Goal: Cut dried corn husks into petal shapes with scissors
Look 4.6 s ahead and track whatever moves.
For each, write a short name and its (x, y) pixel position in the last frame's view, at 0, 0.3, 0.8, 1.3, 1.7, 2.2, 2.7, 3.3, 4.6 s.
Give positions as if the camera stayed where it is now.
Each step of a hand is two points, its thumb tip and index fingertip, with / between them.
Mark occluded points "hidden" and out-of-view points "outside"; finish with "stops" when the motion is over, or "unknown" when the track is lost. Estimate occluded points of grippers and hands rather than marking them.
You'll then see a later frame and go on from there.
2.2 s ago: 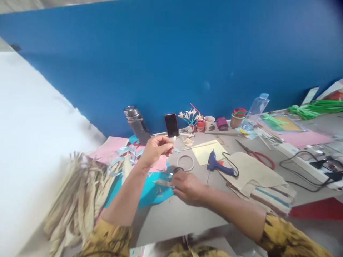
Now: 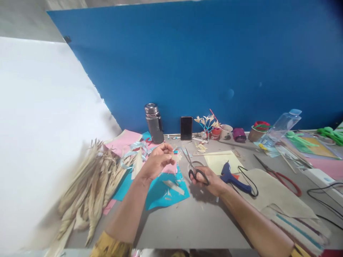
black-handled scissors: (193, 170) (193, 175) (191, 178) (191, 179) (191, 179) (190, 180) (190, 181) (197, 164) (192, 168)
small corn husk petal: (176, 156) (176, 160) (176, 163) (176, 162) (176, 162) (175, 161) (174, 161) (179, 156) (181, 156)
left hand: (173, 156)/(171, 151) (175, 160)/(174, 150) (176, 162)/(175, 151) (176, 161)/(174, 151) (175, 162)/(174, 152) (174, 162)/(174, 153) (174, 164)/(173, 153) (178, 155)/(173, 152) (182, 160)/(179, 160)
right hand: (197, 174)/(192, 180) (194, 184)/(192, 187) (192, 186)/(193, 189) (191, 187)/(193, 190) (190, 187)/(194, 190) (189, 189)/(194, 192) (188, 191)/(195, 193) (195, 170)/(190, 169) (189, 175)/(196, 177)

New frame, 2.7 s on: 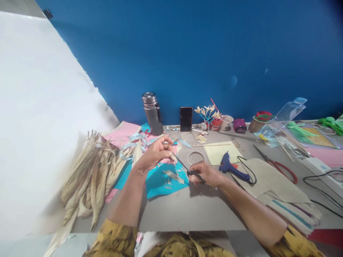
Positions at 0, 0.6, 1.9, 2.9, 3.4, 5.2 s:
black-handled scissors: (189, 171) (197, 154) (193, 159) (183, 173) (183, 173) (183, 177)
small corn husk petal: (173, 151) (179, 147) (181, 146) (197, 137) hidden hidden
left hand: (173, 155)/(172, 144) (178, 145)/(172, 143) (182, 150)/(178, 150) (201, 137)/(197, 138) (194, 138)/(194, 137) unknown
right hand: (188, 180)/(195, 182) (195, 160)/(189, 159) (189, 165)/(196, 167) (186, 180)/(188, 176) (186, 181)/(188, 175) unknown

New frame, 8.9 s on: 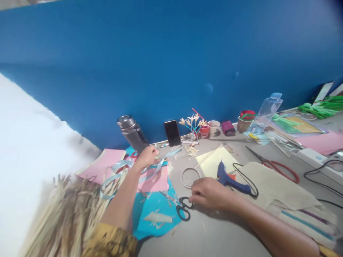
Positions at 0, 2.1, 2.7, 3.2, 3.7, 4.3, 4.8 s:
short thin stem: (156, 148) (154, 206) (155, 205) (159, 200) (159, 200) (163, 196) (160, 184)
left hand: (160, 154)/(158, 157) (157, 208)/(158, 208) (161, 206)/(161, 209) (162, 202)/(161, 209) (163, 204)/(162, 208) (165, 198)/(163, 206) (162, 186)/(160, 193)
right hand: (190, 198)/(197, 201) (243, 142)/(243, 139) (244, 137)/(248, 139) unknown

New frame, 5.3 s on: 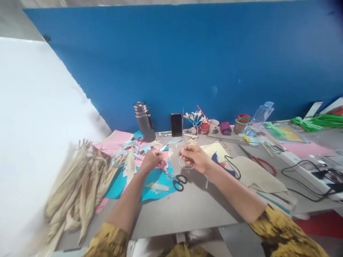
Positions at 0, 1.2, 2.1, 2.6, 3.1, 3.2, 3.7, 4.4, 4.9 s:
long thin wire: (183, 128) (186, 149) (186, 149) (224, 111) (204, 106) (202, 108) (200, 109) stops
short thin stem: (165, 153) (181, 166) (183, 166) (176, 152) (174, 152) stops
left hand: (167, 156)/(163, 160) (183, 166)/(182, 168) (186, 170)/(184, 172) (178, 159)/(176, 164) (175, 159)/(174, 164) stops
right hand: (181, 151)/(183, 154) (183, 154)/(185, 156) (182, 155)/(184, 156) (208, 126)/(208, 128) (202, 121)/(202, 122) (202, 122)/(201, 123) (201, 124)/(199, 126) stops

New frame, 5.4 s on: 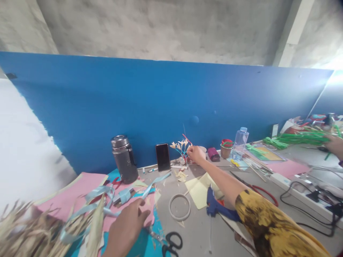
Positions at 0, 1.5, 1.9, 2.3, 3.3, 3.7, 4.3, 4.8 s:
large red-handled scissors: (256, 189) (256, 189) (256, 189) (256, 189) (254, 188) (257, 189) (239, 204) (212, 226)
long thin wire: (186, 137) (141, 172) (150, 171) hidden hidden hidden hidden (163, 178)
left hand: (146, 208)/(146, 208) (150, 187)/(151, 185) (160, 191)/(161, 189) (159, 194)/(158, 193) (166, 200)/(165, 199) (173, 200)/(172, 200) (172, 201)/(172, 201) (163, 205)/(164, 204)
right hand: (189, 153)/(188, 155) (228, 249)/outside (188, 251)/outside (176, 250)/outside (261, 192)/(264, 198) (256, 188)/(265, 194) unknown

